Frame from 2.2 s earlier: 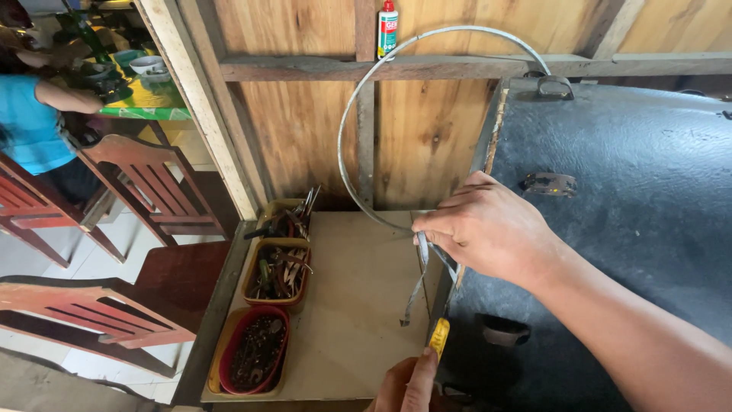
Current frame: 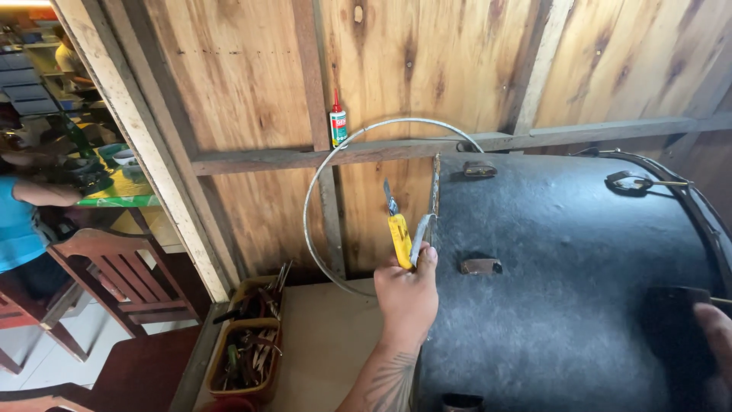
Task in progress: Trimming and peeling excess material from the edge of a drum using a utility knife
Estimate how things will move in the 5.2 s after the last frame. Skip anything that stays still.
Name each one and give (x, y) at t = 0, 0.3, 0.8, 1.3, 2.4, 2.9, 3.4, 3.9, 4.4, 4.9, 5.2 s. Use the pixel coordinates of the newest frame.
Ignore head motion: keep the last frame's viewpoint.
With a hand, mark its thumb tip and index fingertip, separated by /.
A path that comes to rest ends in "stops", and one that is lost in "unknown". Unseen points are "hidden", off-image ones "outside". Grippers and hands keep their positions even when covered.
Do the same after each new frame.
yellow utility knife: (399, 238) (406, 221) (327, 214) (320, 222) (389, 253) (390, 229) (385, 231) (380, 233) (386, 230) (379, 234) (386, 223)
thin gray strip of drum covering: (420, 237) (424, 222) (363, 227) (368, 216) (410, 198) (419, 187) (420, 186) (418, 186) (422, 187) (419, 188) (424, 184)
large black drum shell: (566, 286) (569, 281) (540, 244) stops
left hand: (428, 251)/(431, 251) (430, 234)/(432, 238) (363, 228)/(362, 243) (338, 237)/(312, 220) (382, 269)/(381, 256) (379, 239)/(380, 227) (372, 241)/(374, 227) (364, 241)/(367, 229) (374, 239)/(377, 225) (365, 243)/(367, 229) (376, 232)/(376, 217)
right hand: (710, 321)/(692, 308) (480, 228)/(471, 202) (421, 214)/(418, 208) (411, 199)/(417, 200) (418, 189)/(431, 185) (427, 184)/(423, 179) (423, 179)/(422, 180) (420, 178)/(422, 182) (420, 179)/(421, 181) (423, 178)/(422, 179) (427, 177)/(430, 181)

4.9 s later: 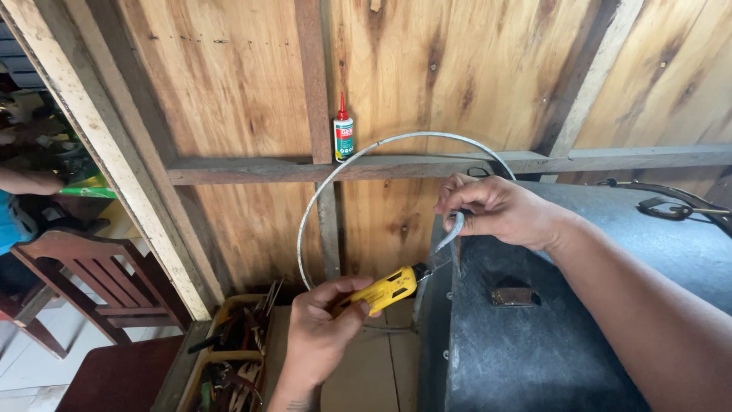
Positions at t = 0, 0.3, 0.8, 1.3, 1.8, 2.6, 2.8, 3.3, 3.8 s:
yellow utility knife: (384, 292) (395, 281) (395, 289) (375, 310) (381, 353) (452, 328) (461, 330) (466, 332) (466, 351)
thin gray strip of drum covering: (443, 243) (450, 238) (446, 240) (450, 253) (428, 256) (421, 263) stops
left hand: (366, 303)/(370, 283) (381, 292)/(383, 272) (381, 301)/(382, 279) (359, 322)/(362, 303) (375, 383)/(362, 336) (439, 367)/(447, 330) (451, 363)/(456, 333) (449, 376)/(462, 337) (463, 387)/(465, 362)
right hand: (448, 231)/(447, 230) (454, 230)/(458, 234) (456, 234)/(465, 234) (449, 226)/(450, 229) (432, 232)/(415, 239) (429, 231)/(410, 239) stops

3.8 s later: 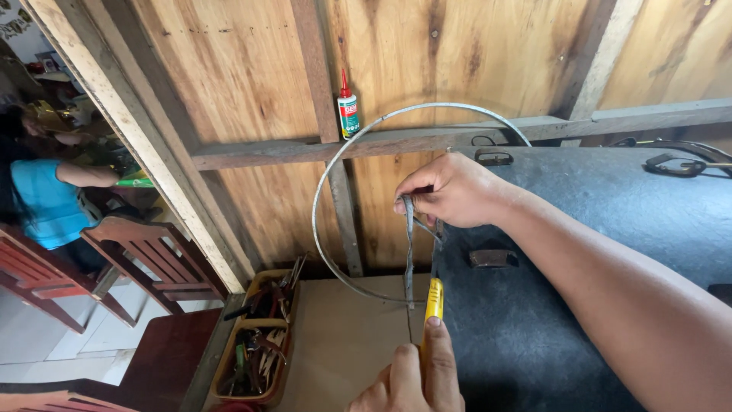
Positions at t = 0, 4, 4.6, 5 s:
yellow utility knife: (433, 309) (410, 322) (424, 288) (390, 284)
thin gray strip of drum covering: (409, 236) (415, 232) (412, 234) (413, 219)
left hand: (428, 341)/(432, 320) (417, 364)/(403, 332) (422, 315)/(417, 297) (391, 318)/(379, 280)
right hand: (418, 201)/(398, 212) (408, 196)/(396, 201) (409, 195)/(398, 201) (402, 200)/(405, 198)

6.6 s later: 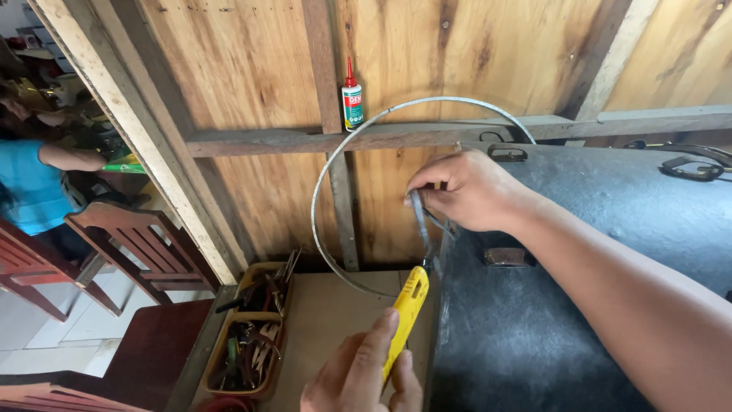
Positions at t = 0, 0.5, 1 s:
yellow utility knife: (406, 310) (430, 352) (430, 332)
left hand: (395, 350)/(391, 315) (424, 390)/(418, 367) (428, 380)/(420, 349)

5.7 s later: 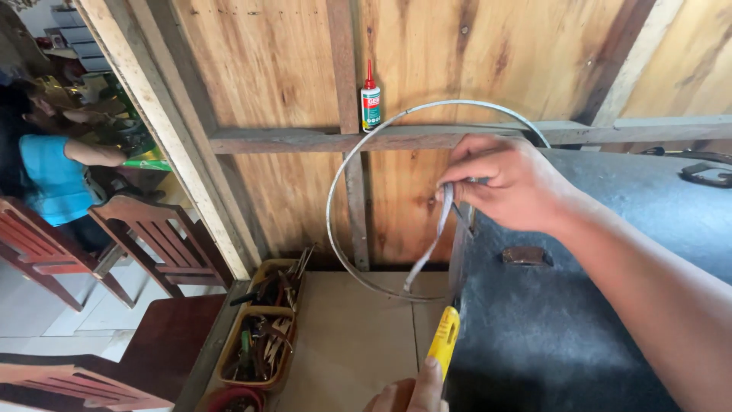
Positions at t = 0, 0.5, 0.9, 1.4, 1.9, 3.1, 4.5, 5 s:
yellow utility knife: hidden (440, 294) (451, 286) (469, 282) (469, 281) (463, 307) hidden hidden
thin gray strip of drum covering: (441, 223) (445, 220) (431, 236) (428, 243) (429, 243) (428, 245) (447, 291) (431, 286)
right hand: (447, 184)/(435, 185) (463, 180)/(438, 189) (438, 190)/(428, 200) (434, 195)/(427, 202) (435, 194)/(427, 200) (431, 191)/(426, 197) (430, 263)/(432, 242) (455, 273)/(462, 271)

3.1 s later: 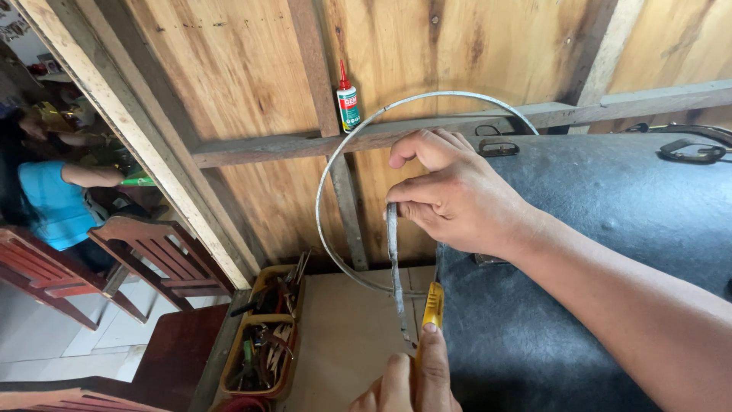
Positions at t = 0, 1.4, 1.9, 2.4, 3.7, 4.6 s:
yellow utility knife: (432, 315) hidden hidden (423, 368) hidden (436, 379)
thin gray strip of drum covering: (393, 254) (420, 298) (407, 292) (423, 299) (422, 286) (420, 285)
right hand: (393, 198)/(389, 206) (399, 271)/(403, 248) (430, 278)/(437, 275) (423, 271)/(419, 277) (420, 265)/(416, 273) (413, 263)/(412, 270)

